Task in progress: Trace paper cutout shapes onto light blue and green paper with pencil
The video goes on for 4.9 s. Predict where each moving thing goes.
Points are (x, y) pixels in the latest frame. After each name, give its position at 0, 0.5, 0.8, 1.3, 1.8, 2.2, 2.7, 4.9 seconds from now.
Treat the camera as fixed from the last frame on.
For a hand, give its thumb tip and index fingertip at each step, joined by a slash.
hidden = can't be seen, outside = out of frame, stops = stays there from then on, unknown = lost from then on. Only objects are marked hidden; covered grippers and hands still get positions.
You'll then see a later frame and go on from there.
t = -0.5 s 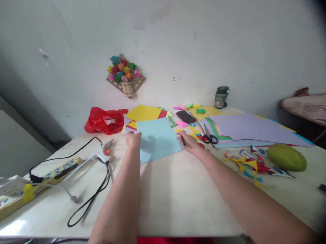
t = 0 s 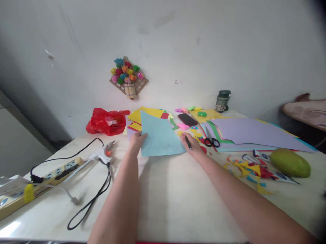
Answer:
light blue paper sheet: (160, 136) (166, 131) (169, 124) (194, 120) (183, 124) stops
black pencil: (187, 142) (200, 125) (197, 120) (207, 123) (190, 119) (186, 125) (196, 125) (161, 144)
right hand: (183, 139)/(181, 135) (186, 127)/(186, 129) (189, 120)/(190, 124) (202, 124)/(200, 126) (189, 121)/(192, 127) (185, 123)/(187, 125) (194, 124)/(196, 126) (153, 139)/(150, 140)

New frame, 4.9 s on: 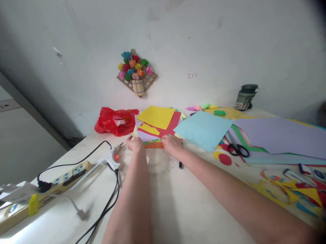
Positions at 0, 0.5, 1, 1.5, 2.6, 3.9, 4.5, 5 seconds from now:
green paper sheet: (148, 142) (148, 142) (148, 142) (148, 142) (148, 142) (151, 128) (145, 104) (160, 90)
yellow paper sheet: (156, 116) (156, 116) (156, 116) (157, 117) (158, 116) (157, 114) (159, 127) (162, 141)
red paper sheet: (167, 129) (167, 129) (167, 129) (168, 127) (172, 124) (178, 120) (167, 137) (158, 151)
small lavender paper sheet: (145, 136) (147, 134) (146, 133) (146, 132) (146, 127) (138, 119) (134, 121) (130, 123)
yellow paper scrap: (149, 128) (149, 128) (149, 128) (151, 127) (154, 126) hidden (176, 99) (186, 66)
left hand: (137, 138)/(132, 136) (144, 134)/(134, 133) unknown
right hand: (164, 143)/(161, 144) (163, 143)/(159, 144) (164, 143)/(160, 141) (163, 142)/(157, 139) (163, 139)/(161, 136) (159, 123)/(162, 126) (173, 99)/(168, 100) (179, 74)/(173, 75)

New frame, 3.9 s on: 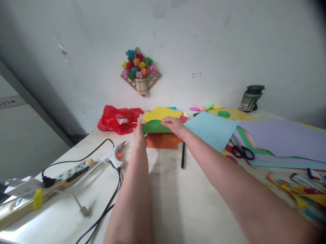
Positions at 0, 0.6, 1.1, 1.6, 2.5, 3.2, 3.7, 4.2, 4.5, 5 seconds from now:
green paper sheet: (156, 127) (152, 103) (169, 88) (198, 122) (198, 128) (200, 134) stops
yellow paper sheet: (161, 113) (164, 126) (166, 141) (159, 127) (152, 122) stops
red paper sheet: (182, 119) (171, 136) (161, 150) (158, 146) hidden (154, 146) stops
small lavender paper sheet: (142, 118) (138, 120) (134, 122) (139, 127) stops
yellow paper scrap: hidden (181, 98) (194, 64) (186, 105) (180, 139) (179, 140) (180, 139) (186, 143) (189, 145) (279, 199)
right hand: (162, 123)/(166, 126) (179, 98)/(172, 99) (187, 72)/(180, 74) (177, 122)/(172, 121) (183, 139)/(178, 138) (181, 143)/(180, 145) (180, 138)/(179, 143) (182, 140)/(183, 142) (189, 128)/(187, 131) (222, 117)/(220, 124)

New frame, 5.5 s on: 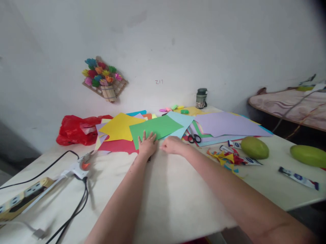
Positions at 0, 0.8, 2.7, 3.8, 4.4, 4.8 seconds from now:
light blue paper sheet: (180, 123) (180, 123) (180, 123) (171, 125) (168, 121) (171, 120)
black pencil: (149, 159) (149, 159) (173, 115) (182, 122) (175, 112) (172, 115)
green paper sheet: (154, 129) (155, 130) hidden (140, 128) stops
left hand: (157, 140)/(157, 134) (208, 163)/(199, 135) unknown
right hand: (162, 144)/(165, 146) (179, 110)/(178, 119) (174, 120)/(173, 118) (182, 127)/(182, 129) (175, 120)/(173, 116) unknown

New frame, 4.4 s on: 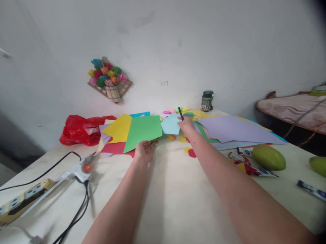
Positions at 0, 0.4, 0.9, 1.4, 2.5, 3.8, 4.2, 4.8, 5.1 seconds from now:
black pencil: (181, 115) (178, 118) (173, 122) (167, 139) (180, 132) (183, 133) (183, 132) (184, 131) (181, 136)
green paper sheet: (144, 131) (144, 130) (146, 133) (155, 141) (148, 142) stops
red paper circle: (192, 153) (192, 153) (192, 153) (192, 153) (192, 153) (192, 151) (173, 147) (170, 151) (170, 151)
left hand: (148, 142)/(146, 142) (148, 142)/(147, 141) (153, 145)/(154, 142) (154, 140)/(153, 141) (156, 152)/(155, 147) (193, 152)/(187, 150) (171, 147)/(168, 148) (168, 150)/(165, 152) (168, 150)/(165, 152)

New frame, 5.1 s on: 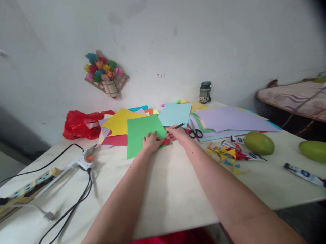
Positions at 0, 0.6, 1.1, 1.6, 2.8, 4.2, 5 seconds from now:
black pencil: (176, 127) (174, 129) (176, 124) (177, 126) (174, 124) (171, 127) (167, 126)
left hand: (165, 141)/(161, 143) (166, 141)/(161, 143) (166, 141)/(160, 139) (167, 141)/(159, 139) (167, 143)/(160, 139) (167, 143)/(160, 138) (166, 143)/(160, 136)
right hand: (167, 129)/(167, 131) (166, 134)/(166, 132) (168, 126)/(167, 131) (168, 130)/(167, 131) (166, 131)/(167, 135) (163, 134)/(164, 136) (161, 136)/(164, 138)

